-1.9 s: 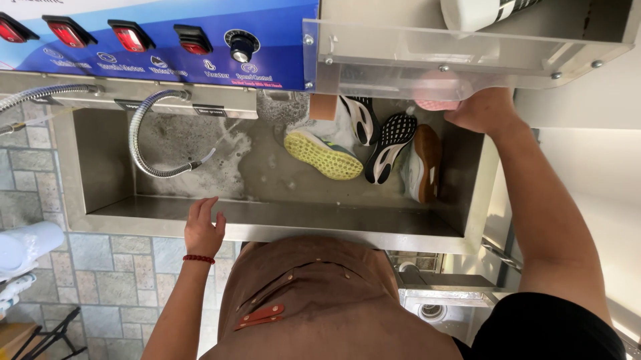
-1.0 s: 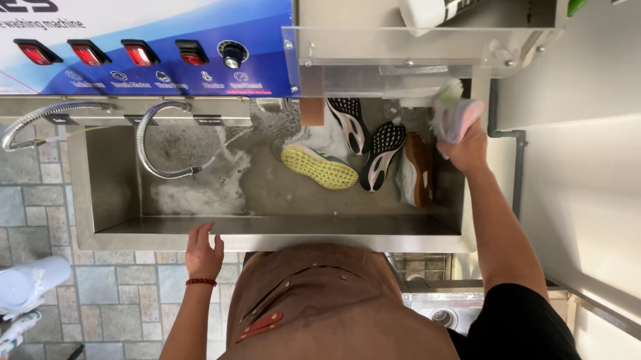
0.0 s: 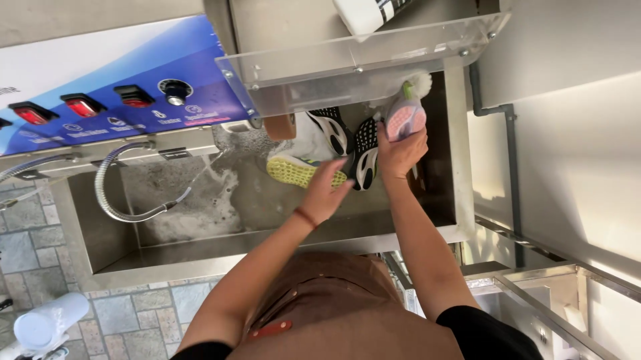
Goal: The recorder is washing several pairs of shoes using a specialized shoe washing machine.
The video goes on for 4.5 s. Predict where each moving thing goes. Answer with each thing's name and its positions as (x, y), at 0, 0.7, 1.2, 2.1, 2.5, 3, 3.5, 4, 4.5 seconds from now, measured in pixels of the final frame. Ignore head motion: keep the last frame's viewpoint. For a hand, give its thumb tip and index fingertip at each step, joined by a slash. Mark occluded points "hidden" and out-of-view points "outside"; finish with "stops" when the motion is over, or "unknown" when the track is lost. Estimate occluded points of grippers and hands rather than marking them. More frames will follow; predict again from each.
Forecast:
white and lilac sneaker with pink sole: (405, 115) (401, 115) (406, 117) (415, 115) (418, 109) (413, 111) (406, 116) (420, 105) (363, 167)
left hand: (351, 183)/(344, 160) (401, 124)/(388, 104) (401, 128)/(393, 117) (414, 128)/(400, 113) (415, 126)/(404, 109) (395, 146)/(391, 124) (286, 200)/(281, 187) (259, 205)/(253, 194) (257, 217)/(253, 205)
right hand: (379, 124)/(419, 122) (377, 126)/(405, 125) (391, 130)/(412, 128) (387, 133)/(421, 130) (393, 123)/(426, 117) (384, 115)/(428, 110) (386, 118)/(426, 109) (390, 118)/(427, 109) (365, 170)/(365, 147)

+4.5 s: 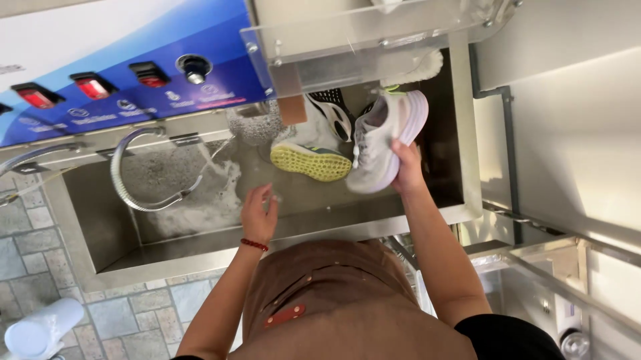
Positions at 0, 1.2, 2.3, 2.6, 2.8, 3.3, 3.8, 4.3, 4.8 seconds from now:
white and lilac sneaker with pink sole: (387, 140) (312, 212) (431, 95) (403, 161) (409, 169) (435, 106) (450, 89) (451, 83) (420, 143)
left hand: (273, 198)/(269, 185) (290, 168)/(289, 161) (251, 233)/(247, 228) (249, 229)/(245, 224) (249, 229)/(246, 224) (250, 230)/(247, 226) (255, 231)/(252, 227) (259, 229)/(256, 225) (260, 227)/(257, 223)
right hand: (391, 142)/(386, 120) (353, 188)/(304, 181) (403, 108)/(435, 104) (418, 169)/(410, 139) (427, 173)/(413, 146) (449, 82)/(433, 81) (469, 63)/(448, 55) (466, 51)/(449, 52) (438, 136)/(420, 121)

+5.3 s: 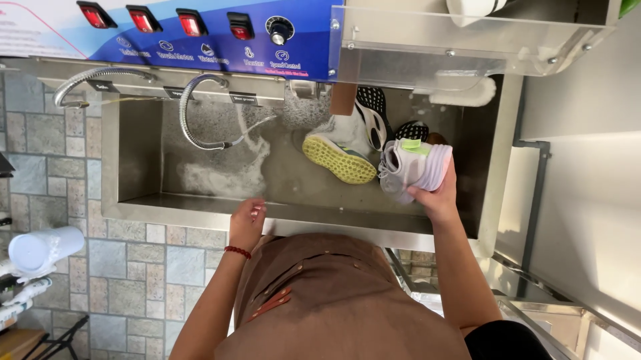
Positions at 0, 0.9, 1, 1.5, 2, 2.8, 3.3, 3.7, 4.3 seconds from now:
white and lilac sneaker with pink sole: (414, 168) (507, 91) (510, 98) (495, 132) (532, 97) (483, 75) (480, 73) (489, 69) (481, 64)
left hand: (264, 207)/(262, 201) (255, 226)/(253, 222) (255, 225)/(253, 221) (457, 159)/(469, 129) (497, 105)/(499, 100) (426, 77)/(432, 73) (433, 59)/(445, 59) (430, 70)/(440, 69) (342, 144)/(342, 139)
right hand: (410, 189)/(428, 147) (517, 97)/(511, 64) (515, 93)/(515, 68) (512, 134)/(496, 97) (530, 84)/(523, 73) (489, 57)/(481, 50) (512, 69)/(502, 58) (507, 73)/(498, 59) (420, 71)/(417, 52)

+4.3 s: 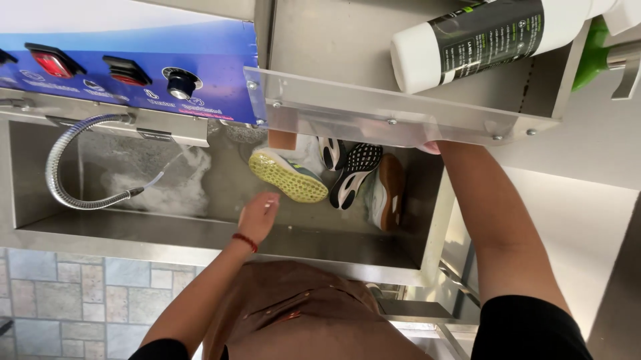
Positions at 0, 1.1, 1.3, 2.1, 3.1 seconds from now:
white and lilac sneaker with pink sole: (425, 144) (417, 149) (420, 146) (418, 147) (412, 152)
left hand: (281, 203)/(281, 196) (383, 138)/(390, 127) (406, 161)/(409, 136) (403, 141)/(416, 125) (382, 148)/(397, 128)
right hand: (361, 144)/(362, 116) (423, 154)/(450, 126) (439, 159)/(445, 130) (429, 153)/(442, 123) (432, 165)/(450, 129)

